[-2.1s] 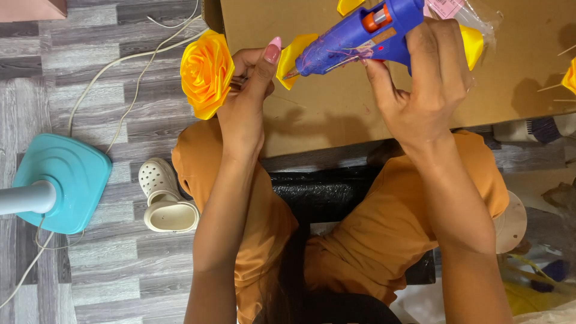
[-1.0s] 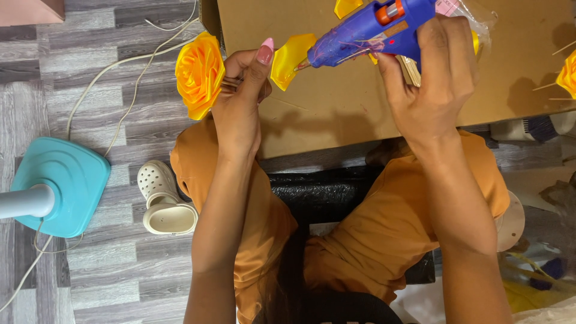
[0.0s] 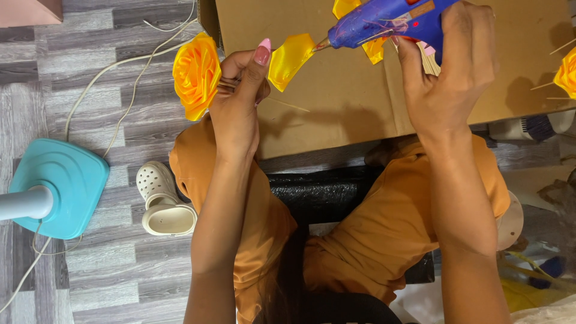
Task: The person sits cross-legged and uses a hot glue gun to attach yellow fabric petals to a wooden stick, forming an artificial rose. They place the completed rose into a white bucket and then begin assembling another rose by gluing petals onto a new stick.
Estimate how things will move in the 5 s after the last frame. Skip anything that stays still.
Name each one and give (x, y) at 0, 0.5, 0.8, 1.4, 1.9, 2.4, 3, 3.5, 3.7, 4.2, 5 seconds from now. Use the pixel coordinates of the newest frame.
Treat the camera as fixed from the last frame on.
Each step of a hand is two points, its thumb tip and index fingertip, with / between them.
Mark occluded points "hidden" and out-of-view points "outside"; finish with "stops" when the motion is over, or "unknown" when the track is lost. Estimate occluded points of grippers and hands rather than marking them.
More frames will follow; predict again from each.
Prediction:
blue hot glue gun: (398, 16) (399, 15) (405, 9) (318, 100) (342, 83) stops
yellow ribbon rose on a stick: (197, 76) (202, 76) (202, 76) (218, 79) (255, 86) (296, 95) (285, 107) (288, 111) (291, 111) (295, 112) (297, 118)
yellow satin petal: (291, 59) (295, 63) (296, 63) (305, 67) (318, 81) (339, 107) (338, 74) (328, 86) (326, 88) (328, 95) hidden
left hand: (262, 55)/(266, 61) (267, 57)/(273, 62) (266, 57)/(272, 58) (283, 61)/(288, 55) (310, 72)/(308, 78) (322, 91)/(314, 92) (327, 97)/(311, 93) (330, 109)/(307, 100) (332, 112)/(307, 101) (333, 120)/(305, 107) (334, 124)/(309, 113)
right hand: (404, 28)/(443, 11) (410, 26)/(444, 16) (408, 14)/(438, 2) (320, 115)/(333, 89) (324, 83)/(312, 50) (332, 97)/(331, 93) (350, 69)/(347, 55) (337, 86)/(331, 70) (335, 89)/(327, 73) (334, 98)/(324, 78) (333, 103)/(321, 86)

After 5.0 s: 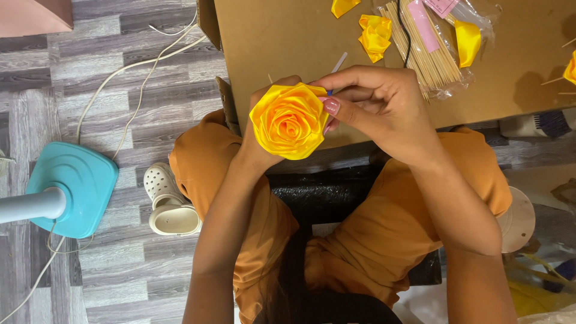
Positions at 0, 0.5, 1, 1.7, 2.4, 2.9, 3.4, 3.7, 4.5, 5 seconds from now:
yellow ribbon rose on a stick: (289, 121) (293, 124) (296, 127) (291, 120) (287, 115) (284, 113) (280, 120) (284, 123) (297, 141) (302, 138)
left hand: (327, 126)/(302, 116) (326, 132)/(308, 119) (327, 132)/(289, 121) (326, 118)/(289, 114) (328, 125)/(286, 107) (318, 100)/(280, 105) (304, 85)/(272, 112) (304, 79)/(279, 112) (326, 110)/(298, 126) (333, 118)/(306, 127)
right hand: (323, 106)/(312, 88) (332, 100)/(316, 90) (341, 94)/(314, 92) (334, 112)/(321, 96) (325, 130)/(317, 94) (316, 138)/(313, 92) (314, 143)/(309, 101) (313, 134)/(315, 97) (319, 125)/(311, 111) (319, 122)/(312, 109)

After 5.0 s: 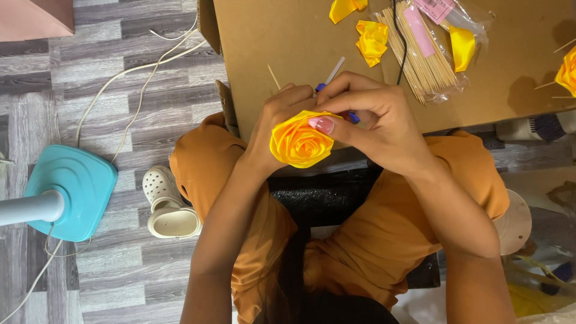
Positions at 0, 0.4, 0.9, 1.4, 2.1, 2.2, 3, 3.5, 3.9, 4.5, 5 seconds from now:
yellow ribbon rose on a stick: (302, 139) (280, 118) (291, 115) (290, 109) (293, 136) (292, 131) (307, 108) (389, 38) (425, 28) (401, 43) (379, 44)
left hand: (332, 119)/(306, 129) (315, 97)/(277, 110) (326, 117)/(286, 112) (327, 110)/(302, 81) (337, 146)/(323, 123) (336, 149)/(321, 127) (329, 125)/(329, 121) (303, 80)/(297, 73) (69, 76)/(78, 68) (176, 181)/(185, 171) (274, 179)/(253, 140)
right hand: (319, 124)/(312, 111) (325, 121)/(315, 99) (320, 122)/(319, 117) (320, 118)/(319, 107) (271, 166)/(263, 134) (273, 148)/(263, 128) (317, 122)/(308, 108) (333, 95)/(324, 115) (341, 98)/(331, 114) (336, 110)/(323, 122) (320, 126)/(313, 140)

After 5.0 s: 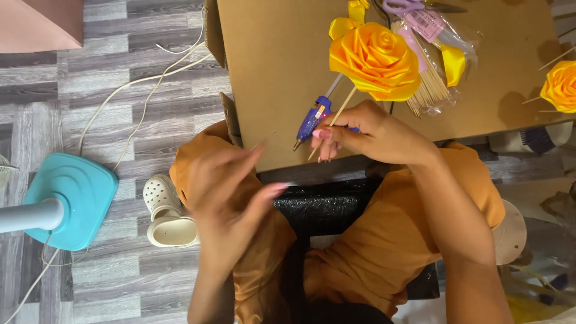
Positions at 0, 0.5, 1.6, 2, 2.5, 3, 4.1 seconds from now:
yellow ribbon rose on a stick: (375, 61) (375, 79) (353, 41) (323, 100) (331, 98) (354, 82) (334, 77)
left hand: (279, 184)/(259, 148) (334, 108)/(321, 104) unknown
right hand: (322, 136)/(315, 149) (329, 146)/(319, 154) (327, 113)/(322, 128) (312, 152)/(308, 164) (313, 158)/(315, 183) (310, 138)/(310, 159) (305, 134)/(308, 141)

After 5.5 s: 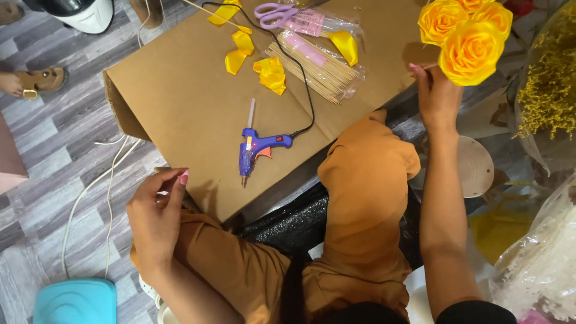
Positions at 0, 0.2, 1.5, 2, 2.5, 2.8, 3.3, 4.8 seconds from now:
yellow ribbon rose on a stick: (471, 52) (506, 46) hidden hidden hidden hidden hidden hidden
left hand: (181, 177)/(185, 171) (185, 176)/(188, 170) (187, 175)/(188, 170) (187, 176)/(188, 171) (183, 176)/(184, 173) (184, 176)/(185, 173) (182, 176)/(183, 173) (150, 225)/(148, 217)
right hand: (415, 66)/(417, 68) (435, 58)/(435, 65) (402, 10)/(404, 8) (415, 43)/(404, 34) (401, 9)/(410, 8) (398, 7)/outside (394, 9)/(407, 6) (385, 39)/(402, 19)

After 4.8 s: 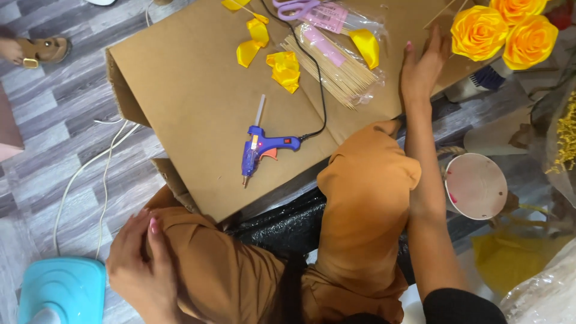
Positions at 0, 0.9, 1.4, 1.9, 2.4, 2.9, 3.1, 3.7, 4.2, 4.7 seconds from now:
white bucket with rope handles: (475, 186) (475, 186) (475, 186) (475, 186) (475, 186) (468, 185) (481, 188) (481, 128) (181, 149) (149, 155)
bunch of yellow and pink fabric scraps: hidden hidden hidden (453, 180) (469, 184) hidden hidden hidden (106, 140) (102, 169)
left hand: (152, 222)/(150, 213) (129, 268)/(120, 250) (119, 272)/(111, 256) (120, 273)/(112, 256) (121, 274)/(113, 257) (120, 274)/(111, 256) (123, 274)/(111, 257) (157, 263)/(115, 254) (96, 218)/outside (100, 192)/(67, 130)
right hand: (413, 44)/(435, 25) (443, 175)/(449, 174) (432, 183)/(432, 173) (448, 177)/(451, 176) (475, 177)/(478, 168) (425, 185)/(436, 187) (435, 188)/(446, 191) (444, 184)/(448, 171) (223, 217)/(191, 212) (186, 196)/(155, 182)

